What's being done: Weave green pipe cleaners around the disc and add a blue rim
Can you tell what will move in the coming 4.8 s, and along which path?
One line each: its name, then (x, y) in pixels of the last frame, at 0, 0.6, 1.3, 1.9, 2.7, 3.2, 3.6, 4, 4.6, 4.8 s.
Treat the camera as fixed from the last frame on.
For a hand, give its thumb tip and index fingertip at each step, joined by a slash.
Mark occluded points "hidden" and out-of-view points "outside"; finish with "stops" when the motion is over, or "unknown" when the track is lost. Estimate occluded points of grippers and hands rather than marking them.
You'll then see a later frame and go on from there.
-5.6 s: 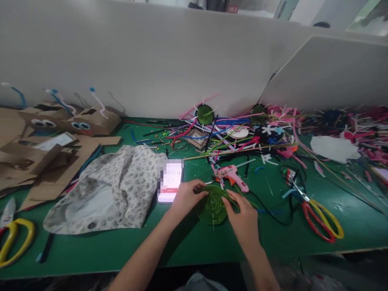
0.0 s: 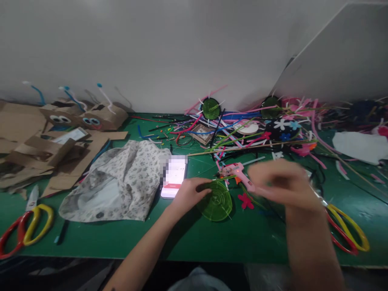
green woven pipe cleaner disc: (215, 200) (215, 197) (203, 116) (207, 140) (226, 211) (213, 201) stops
left hand: (210, 190)/(213, 182) (212, 190)/(212, 176) (262, 232)/(248, 242) (275, 230)/(254, 248) (214, 183)/(218, 176) (210, 190)/(214, 182) (210, 189)/(211, 179) stops
right hand: (257, 176)/(244, 174) (217, 184)/(217, 184) (228, 110)/(232, 107) (231, 125)/(234, 123) (230, 194)/(228, 195) (236, 178)/(237, 169) (237, 178)/(240, 168) (240, 179)/(244, 170) (241, 180)/(240, 172) (240, 180)/(240, 173)

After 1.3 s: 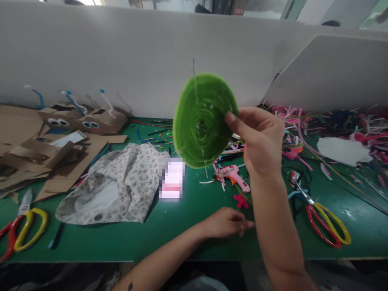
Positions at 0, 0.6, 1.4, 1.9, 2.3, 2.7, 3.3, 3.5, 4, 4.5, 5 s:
green woven pipe cleaner disc: (204, 121) (207, 141) (223, 209) (211, 201) stops
left hand: (256, 227)/(244, 237) (267, 225)/(249, 242) (212, 183)/(215, 176) (208, 191)/(212, 183) (208, 190)/(209, 181) stops
right hand: (224, 117)/(227, 114) (227, 128)/(229, 127) (226, 193)/(225, 195) (232, 178)/(233, 170) (233, 179)/(236, 170) (236, 180)/(239, 172) (236, 181)/(236, 174) stops

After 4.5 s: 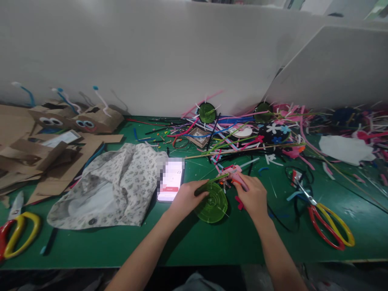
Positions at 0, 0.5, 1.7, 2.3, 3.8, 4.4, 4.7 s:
right hand: (237, 181)/(236, 175) (237, 181)/(236, 175) (222, 189)/(219, 183) (224, 180)/(219, 178) (221, 193)/(222, 175) (236, 181)/(242, 172) (240, 183)/(240, 174)

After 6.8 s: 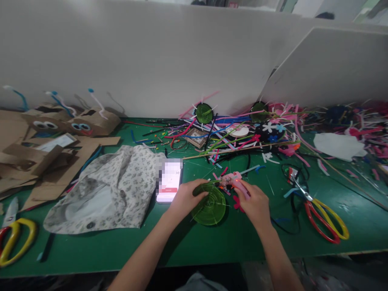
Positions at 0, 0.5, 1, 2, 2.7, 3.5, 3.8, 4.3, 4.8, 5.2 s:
pink hot glue gun: (233, 182) (234, 182) (236, 184) (237, 186) (240, 188) (246, 190) (242, 188) (242, 183) (246, 182) (248, 185)
right hand: (238, 188)/(238, 181) (237, 190)/(240, 182) (237, 191)/(240, 185) (237, 191)/(241, 186) (240, 194)/(246, 189) (246, 197)/(254, 192) (243, 196)/(249, 191) (242, 191)/(249, 185) (246, 186)/(252, 182) (232, 191)/(226, 179)

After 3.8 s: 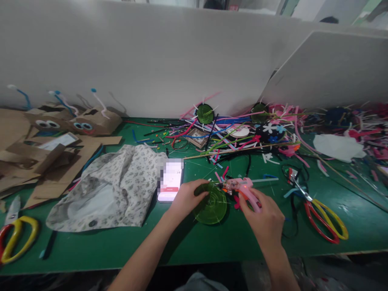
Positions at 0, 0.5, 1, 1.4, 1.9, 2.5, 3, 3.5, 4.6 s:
left hand: (207, 192)/(210, 183) (207, 193)/(210, 185) (207, 193)/(211, 186) (208, 193)/(211, 186) (207, 193)/(211, 186) (206, 192)/(211, 186) (210, 193)/(211, 189) (210, 192)/(212, 189) (208, 192)/(206, 193)
right hand: (244, 195)/(250, 190) (242, 190)/(250, 184) (246, 185)/(252, 182) (233, 190)/(227, 179) (227, 196)/(227, 181) (222, 192)/(222, 178) (220, 197)/(219, 184) (219, 195)/(216, 182) (246, 188)/(253, 181)

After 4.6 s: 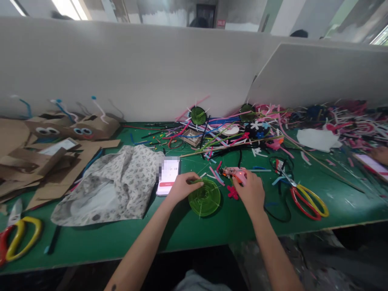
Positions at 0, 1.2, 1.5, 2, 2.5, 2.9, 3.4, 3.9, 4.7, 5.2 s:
green woven pipe cleaner disc: (204, 197) (206, 200) (209, 201) (210, 205) (210, 205) (208, 205) (207, 198) (210, 198) (208, 198) (206, 197)
pink hot glue gun: (237, 175) (241, 174) (241, 174) (241, 174) (241, 174) (241, 174) (239, 172) (241, 169) stops
left hand: (203, 182)/(201, 183) (204, 184)/(202, 184) (206, 186)/(205, 186) (208, 189)/(208, 189) (208, 189)/(209, 189) (207, 189)/(209, 189) (205, 184)/(204, 185) stops
right hand: (237, 178)/(244, 171) (239, 178)/(240, 178) (231, 185)/(229, 182) (221, 192)/(218, 190) (219, 189)/(215, 181) (211, 184)/(211, 186) (239, 177)/(241, 169) (246, 172)/(246, 169) (242, 171)/(251, 172) (244, 174)/(244, 171)

